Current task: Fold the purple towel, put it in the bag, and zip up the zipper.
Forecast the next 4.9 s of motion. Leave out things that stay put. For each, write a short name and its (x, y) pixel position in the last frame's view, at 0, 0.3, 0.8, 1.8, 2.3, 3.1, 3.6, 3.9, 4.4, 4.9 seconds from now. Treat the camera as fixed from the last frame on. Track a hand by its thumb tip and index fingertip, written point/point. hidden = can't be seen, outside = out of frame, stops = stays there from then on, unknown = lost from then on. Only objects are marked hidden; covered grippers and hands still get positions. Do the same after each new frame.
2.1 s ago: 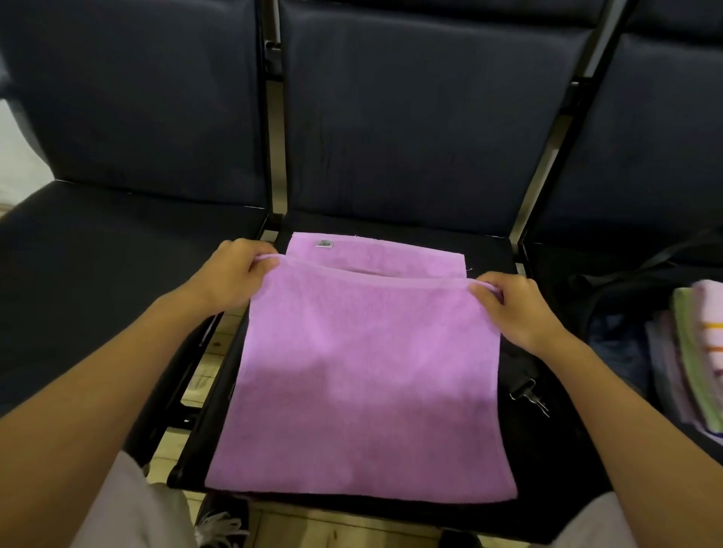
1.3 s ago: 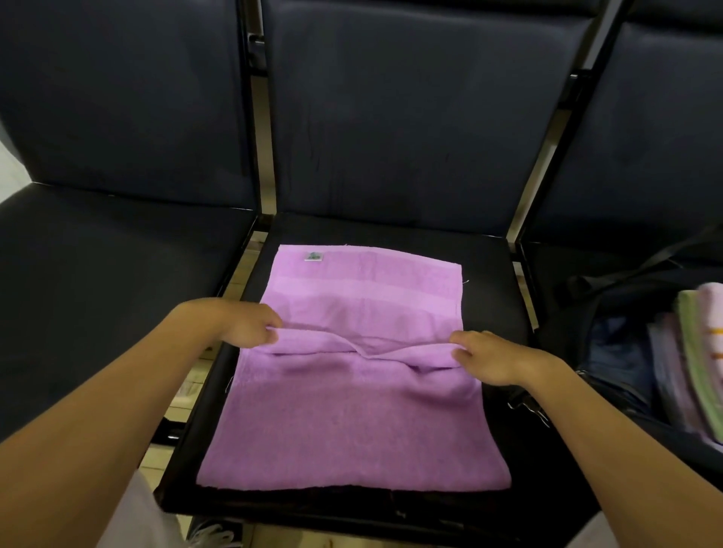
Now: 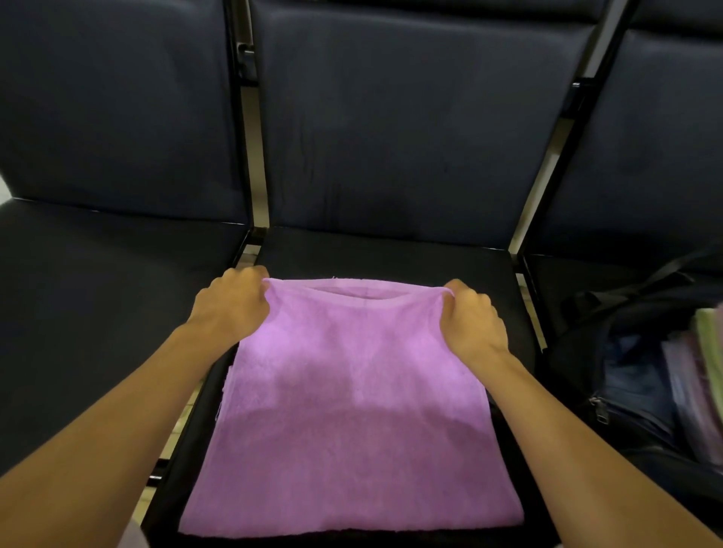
purple towel: (355, 409) (353, 408) (356, 406) (354, 402) (346, 399) (353, 419) (365, 384) (379, 315) (366, 311) (355, 399)
left hand: (259, 283)/(262, 283) (253, 281)/(258, 272) (267, 300)/(270, 274) (270, 285)/(273, 285) (203, 280)/(211, 274) (185, 321)/(187, 306) (234, 270)/(226, 258) (243, 242)/(222, 229) (160, 231)/(146, 240) (60, 251)/(64, 258)
right hand: (452, 300)/(447, 296) (455, 293)/(451, 293) (442, 311)/(438, 309) (440, 303)/(437, 301) (490, 310)/(480, 301) (530, 313)/(532, 313) (544, 286)/(524, 266) (561, 253)/(563, 220) (577, 263)/(564, 224) (587, 289)/(602, 343)

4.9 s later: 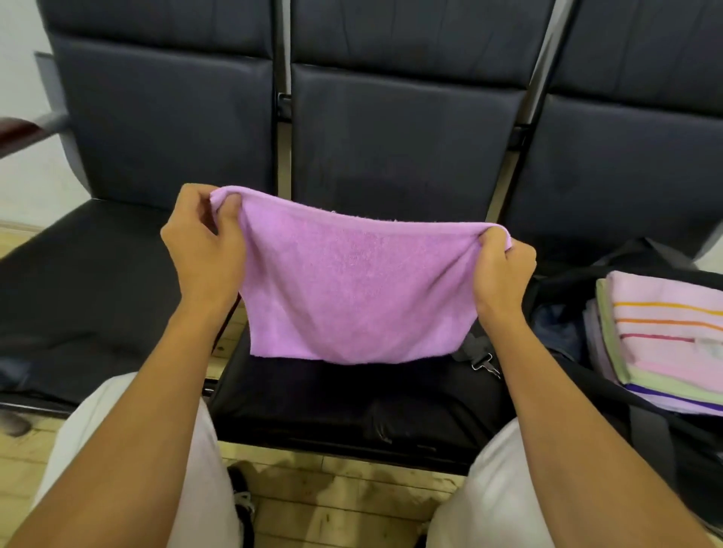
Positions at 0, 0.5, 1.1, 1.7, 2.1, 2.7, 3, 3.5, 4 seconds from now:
purple towel: (359, 285) (362, 290) (367, 306) (355, 327) (361, 318) (372, 305) (365, 274) (348, 272) (354, 278)
left hand: (227, 195)/(229, 198) (255, 198)/(265, 208) (321, 232)/(324, 234) (354, 242)/(359, 247) (367, 249)/(380, 245) (356, 281)/(348, 267) (341, 215)/(337, 213) (326, 188)/(328, 187) (318, 181)/(333, 193)
right hand: (490, 239)/(491, 261) (477, 232)/(469, 247) (416, 232)/(417, 267) (360, 251)/(356, 270) (387, 251)/(376, 258) (411, 237)/(399, 246) (423, 224)/(410, 222) (410, 226)/(397, 217) (406, 216)/(375, 235)

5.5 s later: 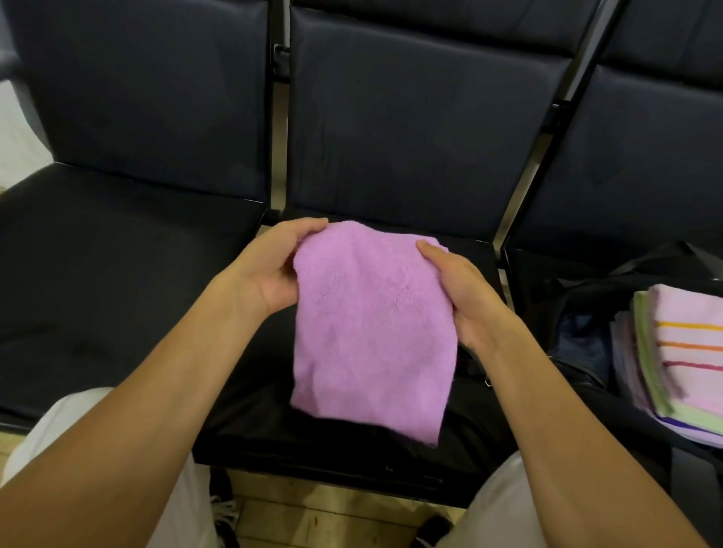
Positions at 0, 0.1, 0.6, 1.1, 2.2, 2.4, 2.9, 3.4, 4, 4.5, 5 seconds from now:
purple towel: (375, 328) (370, 324) (377, 308) (388, 221) (385, 255) (389, 274) (366, 276) (371, 250) (384, 252) (395, 262) (398, 283)
left hand: (335, 224)/(348, 228) (340, 218)/(359, 224) (347, 241)/(360, 241) (333, 219)/(344, 220) (308, 206)/(322, 206) (327, 198)/(357, 226) (320, 216)/(326, 216) (294, 166)/(329, 188) (323, 215)/(323, 190) (361, 253)/(352, 184) (373, 254)/(353, 197)
right hand: (416, 241)/(404, 247) (414, 233)/(405, 238) (424, 243)/(414, 248) (424, 249)/(412, 244) (436, 241)/(431, 224) (438, 240)/(435, 224) (420, 253)/(414, 231) (429, 242)/(416, 240) (438, 235)/(421, 231) (474, 232)/(451, 234) (446, 258)/(430, 255)

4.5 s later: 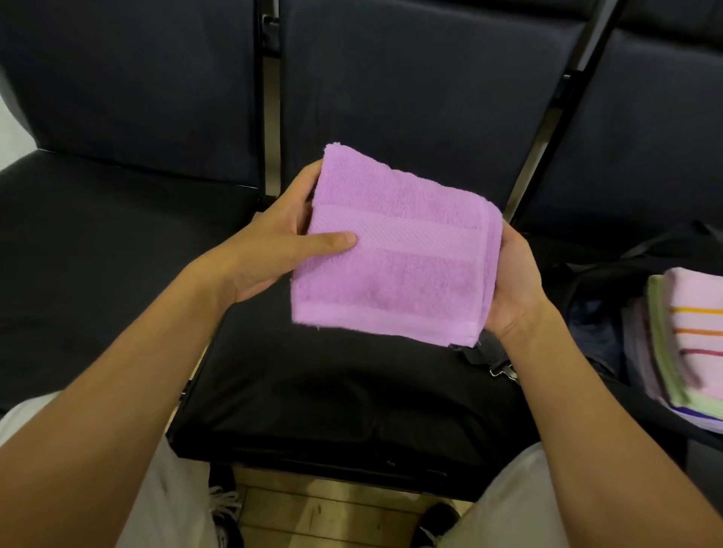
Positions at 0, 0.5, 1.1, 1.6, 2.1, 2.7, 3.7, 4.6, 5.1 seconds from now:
purple towel: (395, 249) (408, 275) outside outside outside outside outside outside outside
black duffel bag: (638, 367) (638, 367) (638, 367) (638, 367) (638, 367) (638, 367) outside outside outside
left hand: (358, 239)/(348, 163) (372, 240)/(349, 178) (526, 316)/(524, 261) outside outside (689, 308)/(671, 247) (635, 257)/(653, 244) (665, 383)/(644, 379) outside
right hand: (481, 214)/(456, 216) (451, 243)/(433, 240) (623, 297)/(596, 291) outside outside outside outside outside outside

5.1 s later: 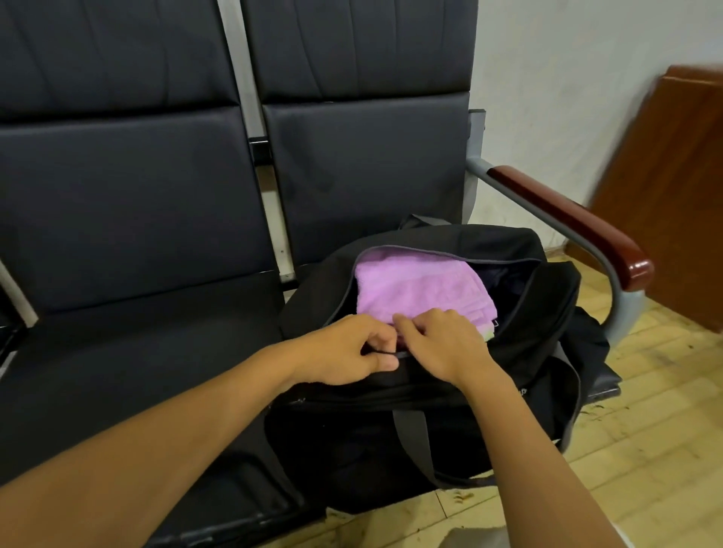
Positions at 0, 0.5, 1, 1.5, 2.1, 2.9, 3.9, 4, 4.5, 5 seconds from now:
black duffel bag: (429, 379) (421, 375) (418, 366) (417, 360) (414, 366) (411, 368) (432, 363) (421, 365) (448, 359) (452, 355)
left hand: (395, 361)/(377, 366) (355, 320)/(358, 330) (288, 335)/(276, 348) (283, 365)/(279, 366) (286, 347)/(279, 350) (279, 361)/(273, 355) (411, 297)/(403, 291) (409, 298)/(401, 292) (488, 275)/(484, 256) (486, 272)/(481, 271)
right hand: (396, 313)/(418, 351) (440, 260)/(443, 314) (393, 253)/(400, 283) (282, 313)/(303, 336) (279, 341)/(282, 355) (363, 288)/(365, 293) (443, 265)/(444, 270) (466, 260)/(463, 265) (499, 261)/(491, 253) (559, 247)/(548, 255)

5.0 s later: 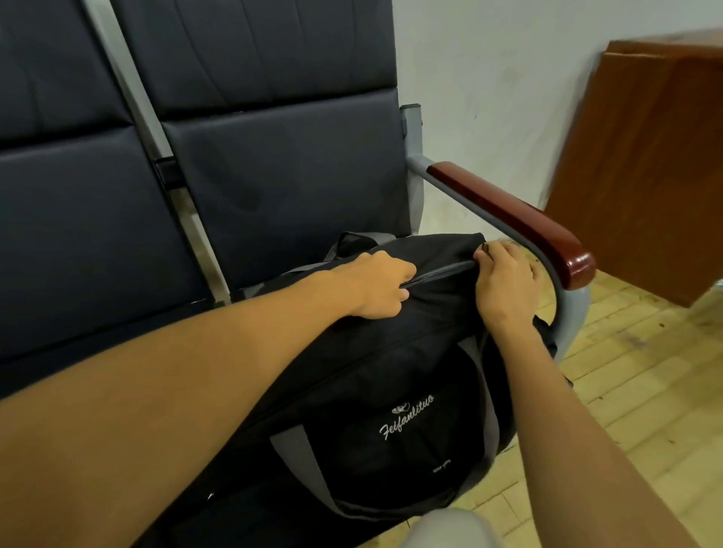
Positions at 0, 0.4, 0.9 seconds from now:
black duffel bag: (378, 384) (370, 382) (328, 385)
left hand: (402, 290)/(392, 291) (397, 289)/(386, 287) (299, 269)/(294, 286)
right hand: (487, 251)/(478, 259) (509, 265)/(512, 268) (441, 255)/(440, 265)

